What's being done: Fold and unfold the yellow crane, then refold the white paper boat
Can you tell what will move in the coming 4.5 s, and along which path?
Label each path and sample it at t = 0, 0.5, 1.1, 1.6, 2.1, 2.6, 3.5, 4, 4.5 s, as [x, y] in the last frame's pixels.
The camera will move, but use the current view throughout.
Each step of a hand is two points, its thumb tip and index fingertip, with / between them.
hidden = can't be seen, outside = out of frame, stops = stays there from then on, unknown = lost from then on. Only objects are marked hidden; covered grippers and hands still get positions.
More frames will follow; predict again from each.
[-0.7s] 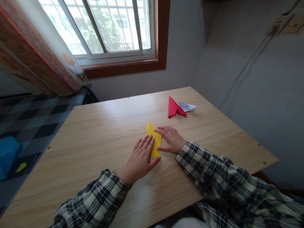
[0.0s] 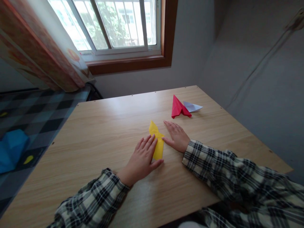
left hand: [162, 161]/[158, 140] [162, 160]/[158, 140] [162, 161]/[158, 140] [153, 155]/[147, 136] [149, 154]/[146, 140] [142, 150]/[147, 141] [146, 146]/[152, 147] [148, 146]/[153, 144] [152, 146]/[153, 140]
right hand: [163, 138]/[163, 122] [167, 141]/[159, 132] [165, 164]/[157, 146] stops

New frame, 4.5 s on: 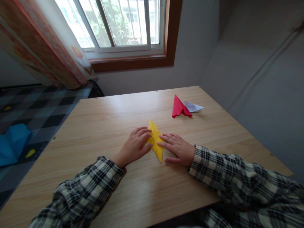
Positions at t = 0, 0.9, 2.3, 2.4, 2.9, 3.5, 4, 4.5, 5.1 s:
yellow origami paper crane: [156, 141] [155, 141] [157, 140] [158, 140] [163, 142] stops
left hand: [151, 144]/[153, 138] [155, 151]/[156, 149] [154, 154]/[158, 142] [158, 156]/[158, 143] [162, 166]/[166, 147] [162, 167]/[165, 150] [162, 166]/[164, 150] stops

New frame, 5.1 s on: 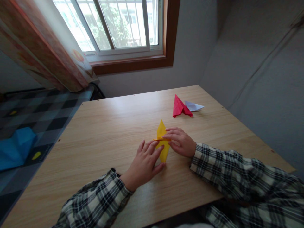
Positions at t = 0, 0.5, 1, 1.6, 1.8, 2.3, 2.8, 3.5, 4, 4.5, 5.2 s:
left hand: [164, 164]/[164, 148] [164, 163]/[164, 147] [163, 163]/[164, 147] [163, 162]/[163, 145] [163, 163]/[162, 143] [161, 157]/[159, 138] [156, 154]/[157, 143] [151, 149]/[152, 149] [148, 145]/[148, 147] [148, 146]/[149, 147] [149, 142]/[150, 143]
right hand: [170, 142]/[162, 138] [169, 142]/[162, 142] [170, 141]/[163, 136] [167, 144]/[163, 139] [167, 142]/[166, 141] [168, 142]/[168, 144] [168, 142]/[167, 144] [168, 141]/[166, 142] [168, 148]/[164, 141] [169, 143]/[165, 141] [169, 138]/[165, 138]

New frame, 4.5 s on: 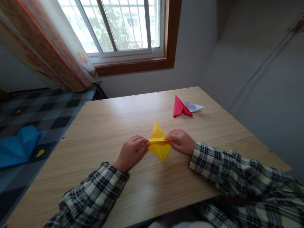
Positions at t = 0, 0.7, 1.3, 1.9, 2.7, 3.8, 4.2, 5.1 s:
left hand: [149, 144]/[149, 146] [149, 141]/[150, 142] [149, 137]/[151, 135] [151, 132]/[154, 131] [153, 139]/[154, 139] [162, 148]/[161, 135] [163, 150]/[162, 136] unknown
right hand: [169, 141]/[165, 140] [169, 137]/[165, 137] [167, 132]/[165, 132] [162, 133]/[163, 129] [164, 137]/[163, 133] [159, 126]/[161, 122] [158, 123]/[158, 120] [163, 136]/[157, 131]

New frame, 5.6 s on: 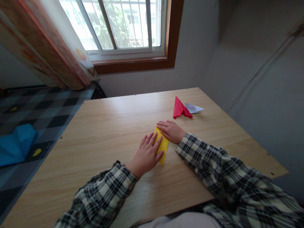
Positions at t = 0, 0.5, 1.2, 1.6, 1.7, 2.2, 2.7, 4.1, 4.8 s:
yellow origami paper crane: [162, 142] [162, 142] [160, 136] [160, 138] [161, 139] [160, 137] [159, 137] stops
left hand: [163, 151]/[162, 138] [163, 151]/[162, 138] [153, 151]/[163, 142] [161, 151]/[158, 144] [162, 150]/[157, 144] [159, 144]/[157, 144] [156, 141]/[157, 133] [156, 144]/[161, 138] [153, 143]/[162, 139]
right hand: [161, 131]/[155, 127] [163, 136]/[158, 127] [167, 147]/[164, 133] [166, 147]/[165, 141] [165, 147]/[164, 142] [163, 144]/[165, 142] [162, 140]/[162, 137] [164, 144]/[161, 138] [163, 141]/[164, 143]

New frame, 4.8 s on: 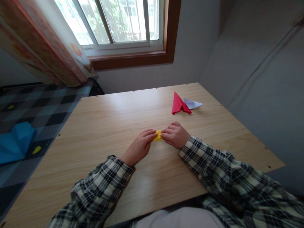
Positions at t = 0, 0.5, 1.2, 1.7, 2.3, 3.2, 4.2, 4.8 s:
yellow origami paper crane: [158, 136] [158, 136] [158, 136] [160, 123] [157, 131] [159, 133] [158, 140] [158, 138]
left hand: [151, 139]/[160, 135] [157, 134]/[157, 137] [156, 135]/[156, 136] [156, 130]/[154, 123] [161, 131]/[159, 129] [158, 131]/[161, 134] [159, 132]/[159, 137] [153, 123]/[154, 128]
right hand: [162, 137]/[162, 139] [160, 134]/[158, 132] [159, 134]/[159, 134] [164, 124]/[165, 124] [160, 131]/[161, 129] [158, 134]/[162, 130] [158, 142]/[154, 142] [159, 141]/[161, 146]

